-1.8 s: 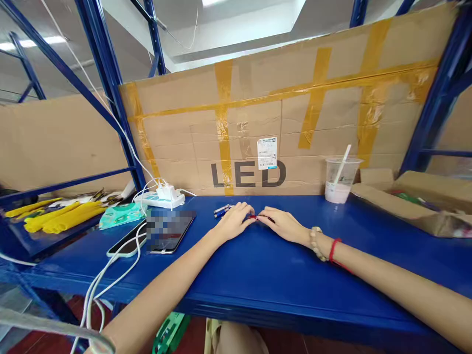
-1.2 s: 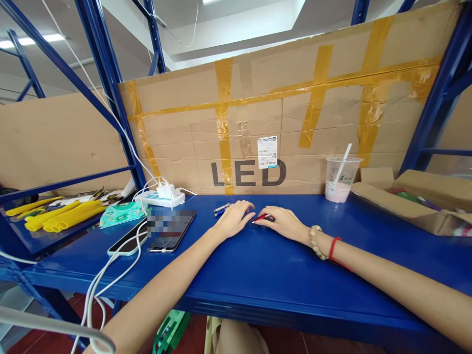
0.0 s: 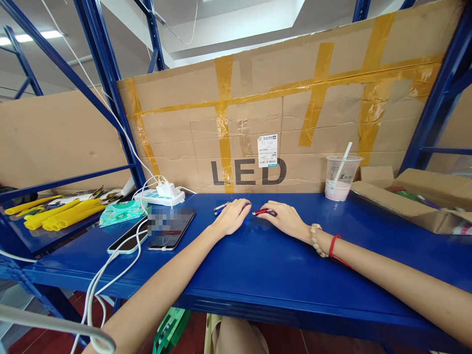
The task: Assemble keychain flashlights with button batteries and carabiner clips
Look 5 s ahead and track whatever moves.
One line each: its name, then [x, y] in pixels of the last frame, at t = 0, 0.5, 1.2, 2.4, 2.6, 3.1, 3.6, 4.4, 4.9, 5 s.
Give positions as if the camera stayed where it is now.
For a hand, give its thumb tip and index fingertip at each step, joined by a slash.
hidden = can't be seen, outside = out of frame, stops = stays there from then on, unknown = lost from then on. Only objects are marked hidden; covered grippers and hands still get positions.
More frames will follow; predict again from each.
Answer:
red keychain flashlight: [262, 211] [262, 210] [262, 210] [263, 211] [263, 212] [262, 214] [249, 217] [240, 209] [243, 211] [244, 211]
left hand: [250, 205]/[253, 208] [250, 205]/[252, 207] [250, 205]/[252, 208] [250, 206]/[252, 208] [250, 206]/[252, 208] [250, 207]/[252, 210] [247, 221]/[239, 220] [238, 212]/[236, 205] [285, 214]/[287, 211] [290, 213]/[293, 210]
right hand: [259, 213]/[259, 215] [259, 212]/[259, 214] [258, 212]/[259, 214] [257, 212]/[261, 216] [256, 215]/[261, 218] [257, 214]/[260, 219] [260, 219]/[251, 214] [263, 216]/[256, 214] [283, 198]/[275, 198] [286, 197]/[280, 198]

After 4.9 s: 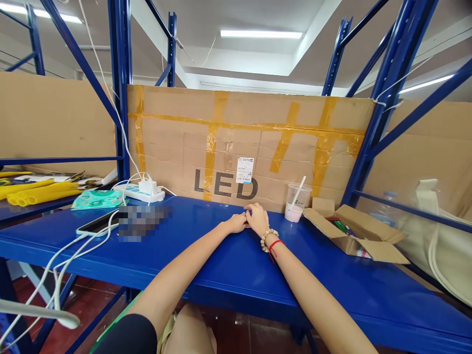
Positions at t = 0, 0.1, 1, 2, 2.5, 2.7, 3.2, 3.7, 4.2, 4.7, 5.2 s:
red keychain flashlight: [215, 217] [215, 218] [220, 222] [222, 216] [224, 217] [226, 219] [225, 221] [226, 215] [223, 220] stops
left hand: [249, 226]/[252, 224] [253, 226]/[256, 223] [219, 224]/[222, 223] [221, 215]/[222, 216] [225, 214]/[222, 220] [223, 213]/[221, 221] [221, 218]/[222, 224] [224, 216]/[225, 220] [227, 223]/[227, 223] [222, 219]/[220, 221] [225, 222]/[222, 224]
right hand: [249, 211]/[243, 211] [252, 211]/[247, 211] [235, 223]/[238, 212] [225, 221]/[226, 223] [223, 223]/[222, 215] [223, 223]/[222, 219] [223, 224]/[223, 224] [228, 218]/[224, 217] [229, 214]/[226, 212] [236, 220]/[233, 214] [223, 215]/[224, 222]

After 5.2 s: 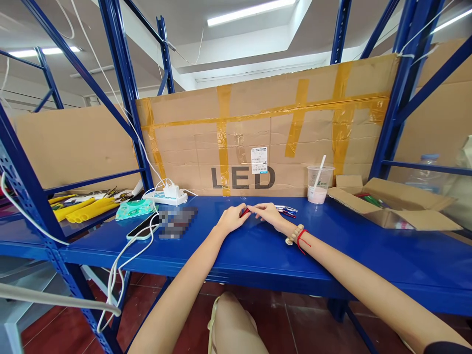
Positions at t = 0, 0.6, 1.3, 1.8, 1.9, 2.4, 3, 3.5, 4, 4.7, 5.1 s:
red keychain flashlight: hidden hidden hidden hidden hidden [271, 210] [244, 211] [246, 206] [248, 203] [248, 206] [248, 209]
left hand: [250, 212]/[246, 215] [249, 211]/[250, 210] [244, 214]/[245, 214] [237, 211]/[240, 212] [236, 211]/[238, 213] [240, 211]/[241, 209] [249, 213]/[245, 213] [243, 206]/[243, 207] [244, 206]/[247, 201] [243, 203]/[242, 213] [243, 203]/[241, 214]
right hand: [247, 206]/[248, 213] [250, 204]/[250, 210] [254, 213]/[252, 214] [263, 206]/[257, 206] [269, 204]/[264, 203] [274, 211]/[277, 212] [249, 211]/[246, 208] [249, 208]/[247, 204] [253, 201]/[249, 202] [248, 209]/[243, 202] [247, 213]/[246, 214]

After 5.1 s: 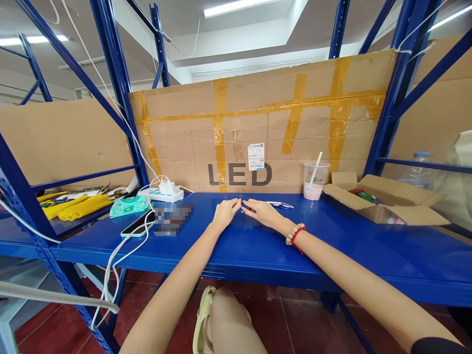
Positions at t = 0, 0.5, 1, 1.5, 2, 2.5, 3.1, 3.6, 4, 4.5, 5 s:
red keychain flashlight: [245, 206] [245, 200] [243, 207] [241, 206] [244, 207] [241, 212] [238, 211] [235, 210] stops
blue keychain flashlight: [277, 205] [277, 205] [277, 205] hidden hidden hidden hidden hidden hidden [266, 205] [262, 191]
left hand: [240, 200]/[238, 211] [244, 200]/[244, 206] [248, 206]/[248, 206] [243, 207]/[242, 206] [248, 207]/[248, 208] [245, 212]/[245, 212] [242, 212]/[243, 210] [240, 213]/[240, 209] [236, 210]/[239, 209] [236, 208]/[240, 207] [238, 206]/[239, 197]
right hand: [243, 209]/[243, 210] [247, 202]/[245, 206] [250, 195]/[245, 197] [254, 205]/[254, 207] [247, 201]/[246, 203] [254, 199]/[254, 202] [250, 212]/[248, 213] [246, 217]/[249, 217] [251, 211]/[247, 211] [273, 206]/[272, 204] [265, 194]/[264, 192]

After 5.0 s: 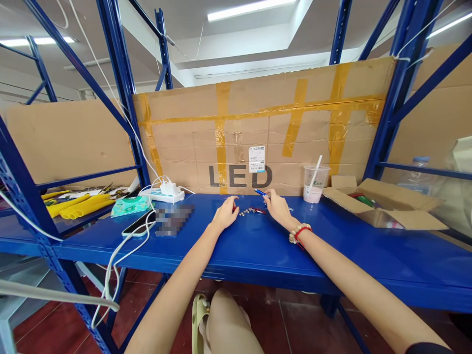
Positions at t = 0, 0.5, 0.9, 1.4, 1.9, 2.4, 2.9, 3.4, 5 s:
blue keychain flashlight: [262, 194] [244, 205] [241, 204] [243, 206] [242, 204] [242, 209] [243, 209] [244, 211] [246, 213]
left hand: [238, 207]/[239, 199] [240, 206]/[240, 206] [241, 206]/[240, 207] [241, 205]/[241, 211] [239, 203]/[239, 211] [239, 202]/[238, 213] [241, 203]/[241, 211] [241, 206]/[242, 212] [245, 209]/[243, 214]
right hand: [265, 196]/[264, 194] [247, 206]/[245, 204] [250, 201]/[244, 199] [245, 209]/[240, 206] [245, 209]/[237, 202] [241, 214]/[238, 214] [242, 213]/[242, 216] [243, 214]/[245, 217] unknown

